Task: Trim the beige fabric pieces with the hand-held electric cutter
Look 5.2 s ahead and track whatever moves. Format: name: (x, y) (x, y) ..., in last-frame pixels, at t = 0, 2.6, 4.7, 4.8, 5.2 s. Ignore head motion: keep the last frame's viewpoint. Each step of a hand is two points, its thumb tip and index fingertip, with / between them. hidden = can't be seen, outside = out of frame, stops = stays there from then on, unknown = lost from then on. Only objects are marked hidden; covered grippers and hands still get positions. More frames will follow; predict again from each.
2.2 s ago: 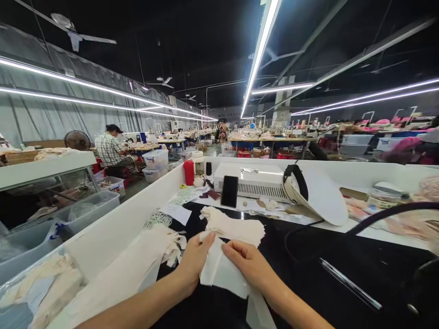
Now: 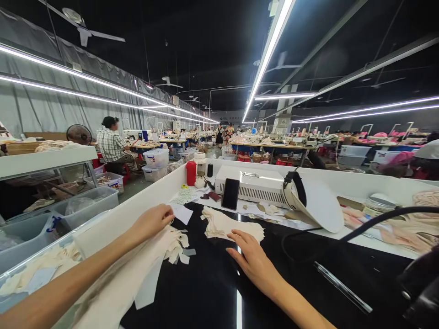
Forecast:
black hand-held electric cutter: (423, 288) (423, 288) (423, 288) (384, 294) hidden
beige fabric piece: (130, 272) outside outside outside outside
left hand: (175, 217)/(173, 219) (224, 322)/(203, 318) outside outside outside
right hand: (229, 248)/(225, 236) outside/(199, 309) unknown

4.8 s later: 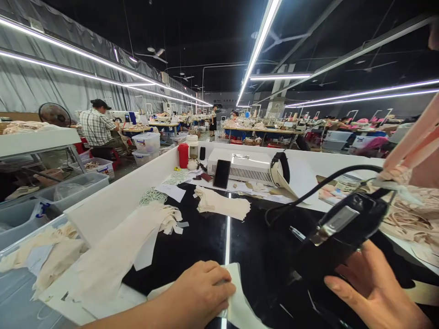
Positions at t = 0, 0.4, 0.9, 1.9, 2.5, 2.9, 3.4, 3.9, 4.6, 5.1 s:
black hand-held electric cutter: (338, 233) (324, 220) (267, 206) (250, 197) (249, 198) (249, 198) (246, 198) (246, 197) (246, 198) (242, 197)
beige fabric piece: (233, 302) (238, 311) (236, 328) (192, 300) (188, 296) (188, 296) (188, 296) (186, 296) stops
left hand: (229, 301)/(237, 294) (234, 317)/(241, 306) (251, 316)/(251, 302) (251, 316)/(249, 300) (251, 316)/(247, 300) (250, 313)/(248, 304) (250, 317)/(247, 302) (246, 318)/(245, 299) (247, 315)/(245, 298) (247, 318)/(246, 299)
right hand: (318, 266)/(336, 231) (299, 227)/(312, 220) (272, 226)/(287, 219) (266, 223)/(279, 214) (268, 224)/(281, 209) (267, 222)/(278, 210) (266, 224)/(277, 207) (266, 226)/(277, 210) (269, 224)/(281, 210) (265, 226)/(277, 212)

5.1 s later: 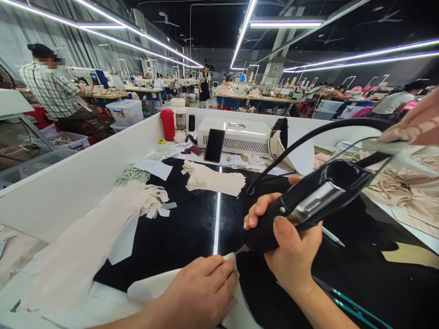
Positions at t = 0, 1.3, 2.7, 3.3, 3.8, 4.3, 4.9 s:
black hand-held electric cutter: (307, 204) (291, 205) hidden (340, 244) (334, 239) (340, 243) (360, 256)
beige fabric piece: (173, 280) (169, 283) (156, 275) (178, 267) stops
left hand: (239, 292)/(237, 274) (234, 286)/(235, 270) (231, 290)/(227, 274) (245, 303)/(240, 287) (240, 299)/(236, 289) (246, 296)/(241, 289) (241, 292)/(241, 292)
right hand: (272, 211)/(285, 191) (253, 210)/(274, 193) unknown

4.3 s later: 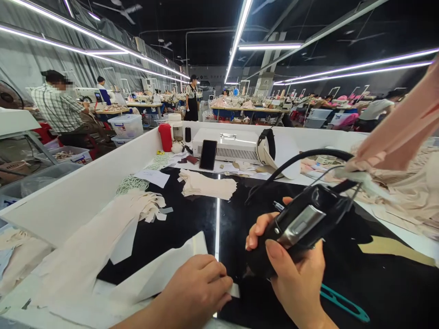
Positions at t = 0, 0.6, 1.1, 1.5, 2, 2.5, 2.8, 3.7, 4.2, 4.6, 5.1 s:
black hand-held electric cutter: (299, 228) (306, 234) (302, 233) (304, 230) (300, 231) (305, 229) (302, 231) (313, 239) (314, 239) (305, 232) (281, 221)
left hand: (236, 290)/(233, 286) (232, 287)/(233, 288) (233, 287)/(235, 286) (231, 287)/(233, 287) (230, 288)/(232, 288) (229, 286)/(232, 287) (229, 287)/(232, 288) (228, 286)/(231, 286) (215, 279)/(217, 284) (216, 279)/(218, 286) (216, 279)/(220, 287)
right hand: (264, 234)/(277, 221) (269, 245)/(283, 222) (263, 241)/(280, 217) (264, 240)/(281, 210) (263, 238)/(279, 211) (265, 236)/(285, 203) (264, 241)/(283, 203) (269, 247)/(287, 208) (270, 246)/(288, 210) (269, 234)/(288, 202) (246, 225)/(267, 198)

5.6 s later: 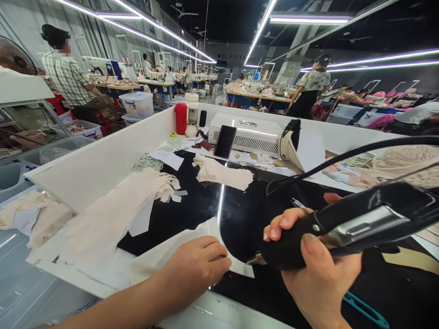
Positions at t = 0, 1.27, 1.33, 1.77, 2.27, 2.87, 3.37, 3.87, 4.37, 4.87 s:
black hand-held electric cutter: (353, 228) (345, 239) (345, 239) (363, 241) (349, 240) (321, 202) (323, 197) (305, 201) (291, 197) (287, 197)
beige fabric piece: (178, 245) (177, 244) (177, 244) (177, 243) (177, 246) (220, 246) (213, 269) (206, 262) (201, 259) (201, 260)
left hand: (227, 263)/(229, 269) (227, 262)/(229, 269) (228, 263)/(229, 270) (227, 263)/(230, 267) (231, 266)/(230, 268) (211, 250)/(208, 257) (221, 252)/(224, 248) (225, 263)/(240, 240) (217, 261)/(237, 240) (217, 262)/(233, 242)
right hand: (301, 223)/(327, 195) (292, 238)/(316, 204) (289, 235)/(316, 204) (310, 240)/(335, 205) (298, 236)/(322, 206) (285, 199)/(303, 196) (288, 196)/(302, 199) (272, 201)/(291, 197) (261, 200)/(278, 195) (259, 197)/(276, 187)

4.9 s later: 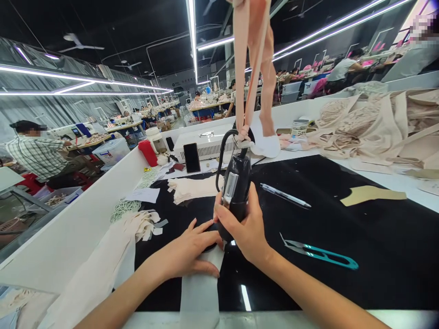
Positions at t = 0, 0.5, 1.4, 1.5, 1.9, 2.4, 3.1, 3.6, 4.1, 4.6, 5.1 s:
black hand-held electric cutter: (235, 194) (234, 199) (235, 204) (237, 206) (237, 209) (246, 204) (245, 206) (246, 204) (258, 204) (239, 189) (221, 182)
beige fabric piece: (201, 287) (201, 287) (202, 292) (203, 295) (204, 288) (221, 264) (205, 280) (203, 276) (207, 276) (204, 281) (204, 280)
left hand: (218, 280)/(227, 252) (217, 280)/(231, 244) (222, 287)/(232, 240) (221, 288)/(234, 237) (223, 284)/(236, 240) (220, 267)/(214, 281) (198, 265)/(213, 264) (197, 246)/(208, 244) (203, 248)/(212, 247) stops
right hand: (213, 204)/(225, 189) (212, 212)/(224, 196) (211, 219)/(224, 205) (212, 221)/(222, 205) (214, 220)/(224, 207) (225, 216)/(233, 201) (223, 214)/(232, 194) (223, 216)/(232, 189) (234, 219)/(243, 187) (217, 202)/(228, 179) (202, 194)/(214, 182)

